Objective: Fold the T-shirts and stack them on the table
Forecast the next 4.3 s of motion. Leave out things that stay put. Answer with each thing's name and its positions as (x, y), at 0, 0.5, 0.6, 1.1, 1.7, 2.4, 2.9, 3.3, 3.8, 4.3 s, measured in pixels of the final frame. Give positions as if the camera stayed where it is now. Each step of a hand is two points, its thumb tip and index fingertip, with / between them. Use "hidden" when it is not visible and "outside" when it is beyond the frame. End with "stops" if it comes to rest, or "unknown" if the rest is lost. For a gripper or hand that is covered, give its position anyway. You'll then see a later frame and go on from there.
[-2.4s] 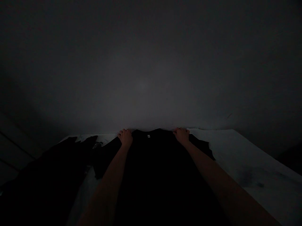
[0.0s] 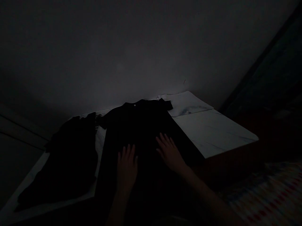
black T-shirt with white neck label: (145, 151) (145, 151) (145, 151) (145, 151) (145, 151) (145, 151) (145, 130) (141, 125) (132, 131) (132, 131)
left hand: (133, 159)/(131, 149) (116, 181)/(117, 167) (120, 174)/(122, 163) (132, 117)/(130, 113) (124, 111)/(124, 110) (125, 111)/(122, 108) (150, 108)/(149, 105) (164, 106)/(162, 103) (160, 109)/(160, 106) (108, 123)/(107, 119)
right hand: (159, 149)/(158, 138) (179, 152)/(176, 139) (173, 148)/(170, 137) (143, 115)/(142, 111) (146, 106)/(144, 106) (144, 105)/(147, 102) (168, 102)/(170, 101) (173, 103)/(173, 102) (166, 112)/(161, 111) (151, 111)/(151, 109)

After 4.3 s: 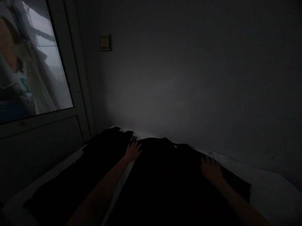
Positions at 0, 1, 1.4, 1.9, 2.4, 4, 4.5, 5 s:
black T-shirt with white neck label: (170, 188) (167, 201) (169, 212) outside outside (187, 206) (187, 205) (186, 204)
left hand: (141, 150)/(142, 144) (130, 179)/(128, 171) (131, 182)/(128, 182) (153, 205)/(156, 193) (163, 214)/(167, 202) (169, 147)/(168, 141) stops
right hand: (199, 167)/(198, 163) (142, 145)/(141, 137) (137, 146)/(136, 143) (172, 142)/(167, 139) (181, 153)/(175, 149) unknown

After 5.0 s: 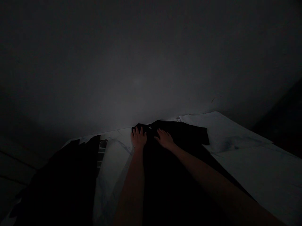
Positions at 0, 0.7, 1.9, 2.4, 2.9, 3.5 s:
black T-shirt with white neck label: (174, 176) (175, 180) (196, 224) outside outside (196, 214)
left hand: (145, 133)/(141, 127) (145, 133)/(142, 128) (152, 211)/(149, 203) outside outside (155, 179)/(153, 166)
right hand: (155, 137)/(156, 131) (158, 138)/(156, 135) (167, 208)/(155, 202) outside outside outside/(155, 206)

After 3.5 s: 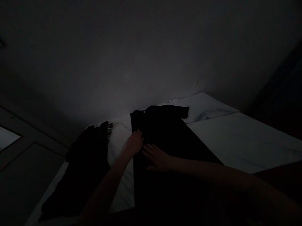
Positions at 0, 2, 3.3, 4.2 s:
black T-shirt with white neck label: (165, 154) (156, 148) (153, 137) (154, 139)
right hand: (146, 170)/(142, 152) (164, 143)/(163, 142) (154, 108)/(154, 108) (152, 114)/(152, 111)

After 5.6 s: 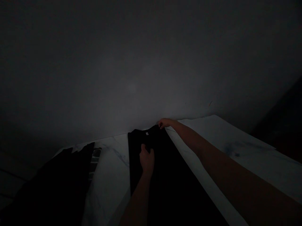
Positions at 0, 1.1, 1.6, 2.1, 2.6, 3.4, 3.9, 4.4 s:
black T-shirt with white neck label: (163, 182) (165, 200) outside outside outside outside outside outside
left hand: (150, 150)/(149, 148) (154, 150)/(146, 142) (171, 160)/(170, 150) outside outside outside unknown
right hand: (161, 129)/(160, 128) (166, 161)/(162, 149) (195, 208)/(187, 192) outside outside outside unknown

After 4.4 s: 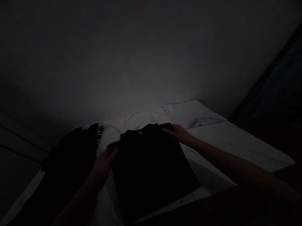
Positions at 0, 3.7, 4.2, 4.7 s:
black T-shirt with white neck label: (152, 169) (186, 114) stops
plain black T-shirt: (66, 173) (57, 193) (43, 196) (131, 169)
right hand: (163, 131)/(163, 133) (162, 133)/(156, 131) (140, 160)/(138, 159) unknown

